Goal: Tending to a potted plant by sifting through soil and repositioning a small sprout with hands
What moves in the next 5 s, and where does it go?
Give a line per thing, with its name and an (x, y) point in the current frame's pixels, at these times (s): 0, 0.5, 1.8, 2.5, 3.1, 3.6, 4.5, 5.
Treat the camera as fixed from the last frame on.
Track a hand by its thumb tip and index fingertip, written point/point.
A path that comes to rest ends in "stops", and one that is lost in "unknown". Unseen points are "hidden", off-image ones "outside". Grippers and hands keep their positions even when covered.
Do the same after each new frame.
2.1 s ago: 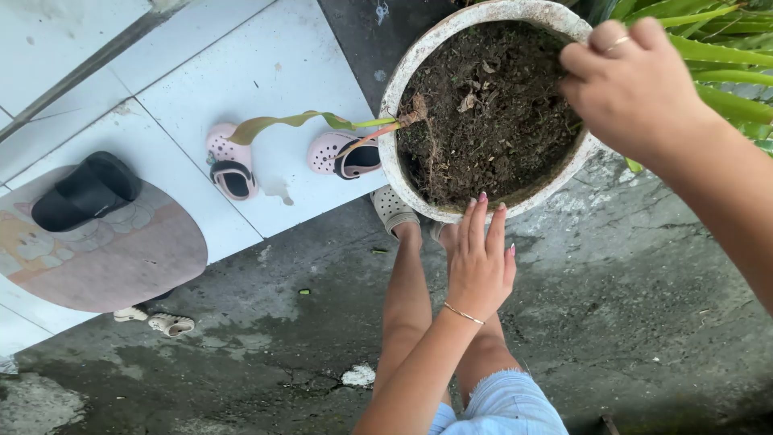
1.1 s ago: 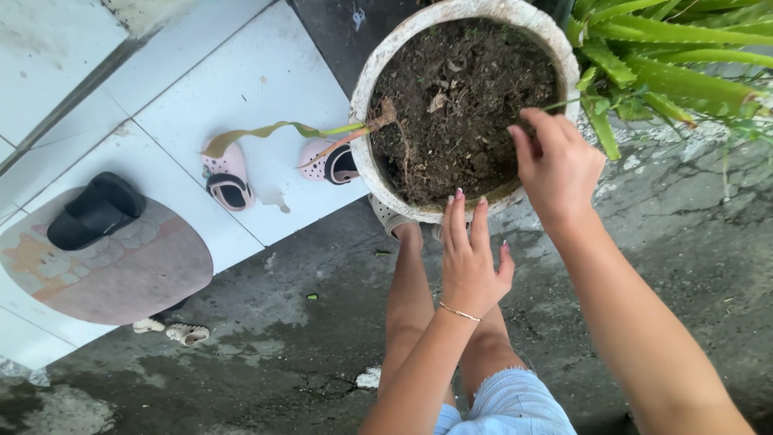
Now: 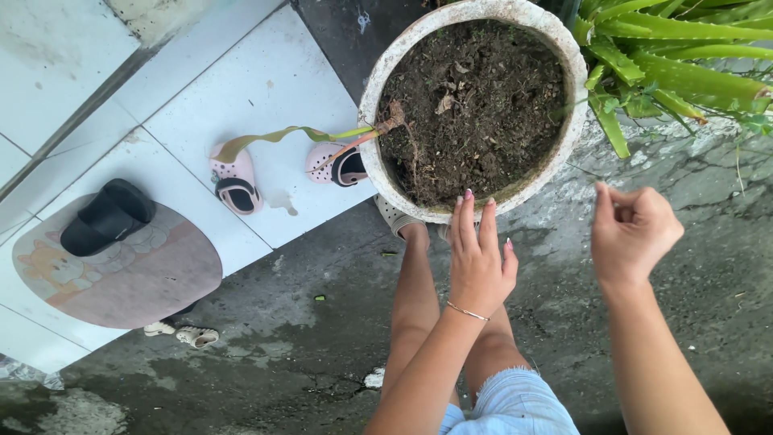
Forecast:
left hand: (505, 241)/(491, 205) (502, 240)/(489, 205) (498, 240)/(489, 201) (498, 241)/(481, 199) (493, 234)/(479, 199) (506, 225)/(499, 196) (461, 79)/(460, 87) (501, 160)/(491, 160)
right hand: (601, 178)/(609, 208) (527, 141)/(528, 127) (528, 151)/(535, 159) (479, 155)/(480, 144) (484, 139)/(489, 142) (613, 190)/(617, 166) (559, 194)/(545, 189) (604, 190)/(590, 182)

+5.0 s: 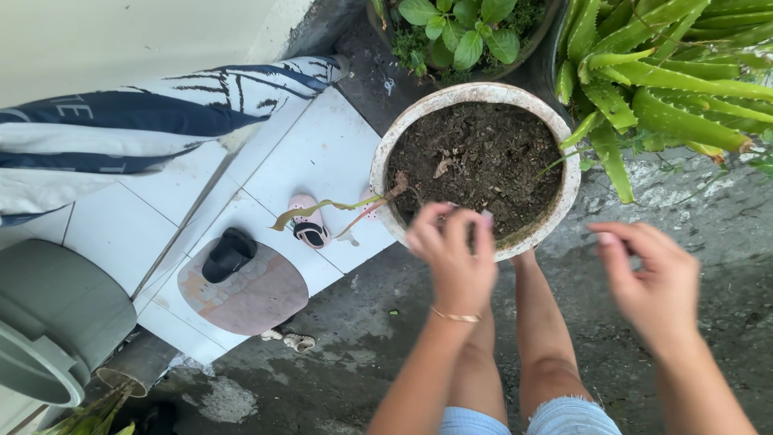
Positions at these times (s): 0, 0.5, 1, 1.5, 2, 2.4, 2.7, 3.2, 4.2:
left hand: (487, 218)/(478, 219) (541, 258)/(523, 233) (430, 252)/(391, 240) (424, 252)/(395, 240) (423, 252)/(388, 233) (419, 251)/(391, 232) (415, 252)/(391, 231) (429, 251)/(391, 223) (440, 258)/(397, 215)
right hand: (604, 237)/(590, 229) (558, 219)/(545, 192) (453, 182)/(447, 164) (471, 170)/(485, 167) (471, 166)/(471, 165) (442, 148)/(463, 143) (450, 142)/(465, 143) (519, 193)/(513, 198) (652, 221)/(657, 224)

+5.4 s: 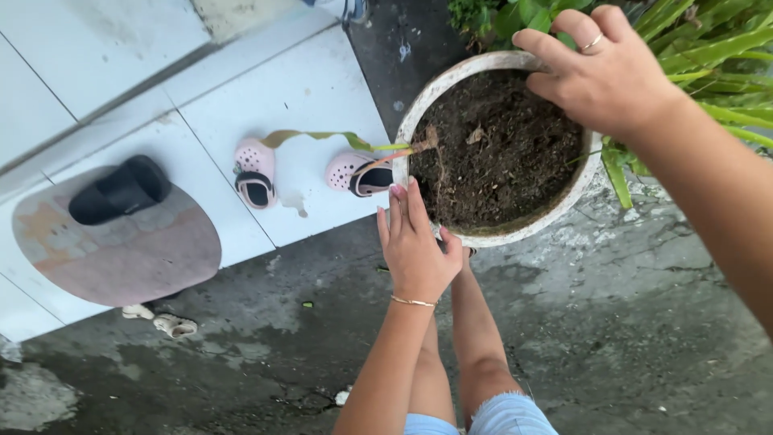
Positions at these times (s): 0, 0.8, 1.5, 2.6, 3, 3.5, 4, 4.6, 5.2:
left hand: (441, 232)/(411, 182) (439, 228)/(407, 181) (442, 230)/(409, 182) (434, 232)/(407, 182) (441, 241)/(418, 185) (427, 241)/(409, 185) stops
right hand: (544, 74)/(541, 83) (606, 214)/(616, 201) (562, 73)/(559, 82) (654, 236)/(677, 252) (534, 186)/(544, 158) (464, 96)/(478, 85) (471, 86)/(471, 82) (586, 243)/(591, 247) (501, 88)/(512, 81)

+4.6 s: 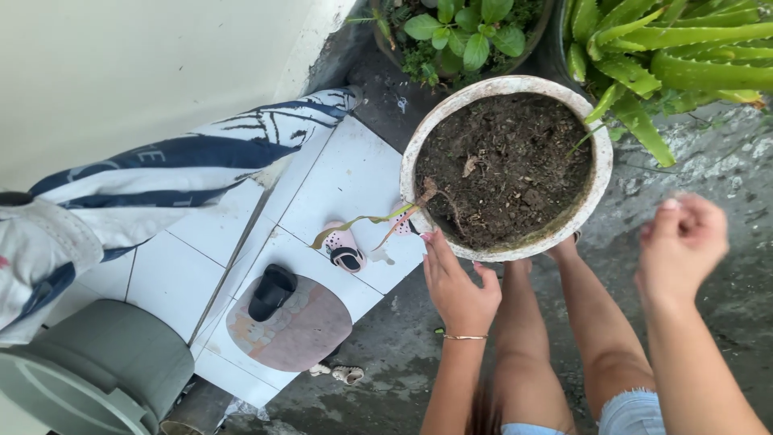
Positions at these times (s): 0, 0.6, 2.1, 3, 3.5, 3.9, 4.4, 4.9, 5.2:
left hand: (475, 270)/(435, 231) (476, 268)/(440, 230) (475, 267)/(437, 233) (479, 259)/(438, 228) (482, 260)/(438, 229) (478, 260)/(437, 231) (477, 258)/(434, 229) (489, 250)/(437, 224) (494, 247)/(458, 214)
right hand: (671, 202)/(679, 204) (477, 113)/(483, 103) (701, 207)/(688, 184) (563, 205)/(575, 200) (564, 200)/(574, 200) (673, 193)/(684, 198) (662, 188)/(687, 173) (605, 216)/(600, 201) (600, 220)/(589, 212)

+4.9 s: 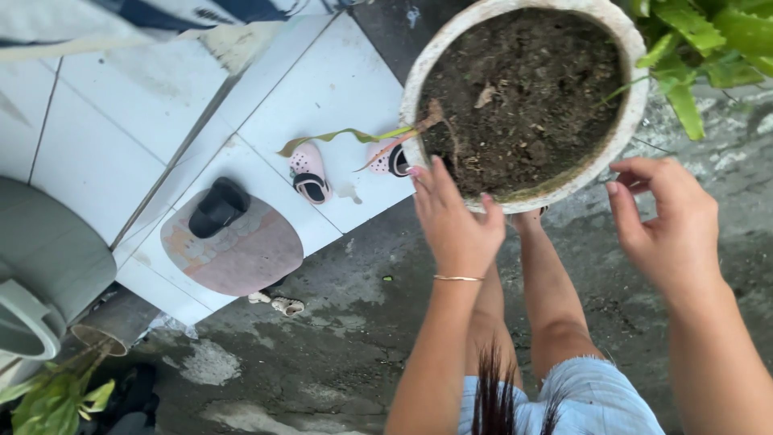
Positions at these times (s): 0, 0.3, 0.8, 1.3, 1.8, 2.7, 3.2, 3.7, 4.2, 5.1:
small sprout with green leaf and root: (368, 137) (383, 141) (506, 117) (448, 75) stops
left hand: (484, 199)/(434, 160) (491, 197)/(462, 152) (540, 220)/(528, 163) (436, 212)/(403, 176) (435, 209)/(403, 171) (432, 209)/(405, 170) (414, 192)/(399, 166) (425, 122)/(427, 116) (419, 125)/(425, 129) (682, 218)/(652, 225)
right hand: (616, 184)/(616, 167) (612, 187)/(604, 176) (568, 199)/(558, 195) (445, 155)/(433, 143) (437, 125)/(429, 118) (436, 107)/(435, 110) (678, 169)/(689, 179) (676, 203)/(703, 170) (700, 206)/(708, 184) (747, 223)/(739, 201)

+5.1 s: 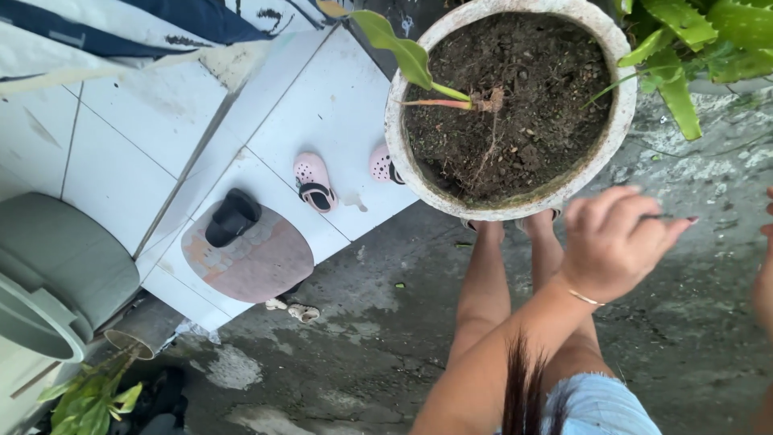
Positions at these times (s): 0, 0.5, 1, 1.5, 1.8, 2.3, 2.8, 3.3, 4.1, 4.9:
left hand: (681, 216)/(650, 224) (432, 195)/(382, 160) (438, 190)/(382, 155) (437, 193)/(382, 156) (439, 192)/(382, 156) (421, 189)/(381, 156) (395, 195)/(372, 172) (431, 210)/(424, 211) (449, 204)/(446, 208) (486, 158)/(494, 119)
right hand: (767, 220)/(758, 196) (465, 154)/(455, 135) (441, 121)/(447, 113) (431, 138)/(429, 128) (430, 135)/(427, 131) (676, 164)/(677, 163) (696, 170)/(707, 172) (685, 192)/(676, 157) (690, 196)/(685, 175) (692, 247)/(682, 231)

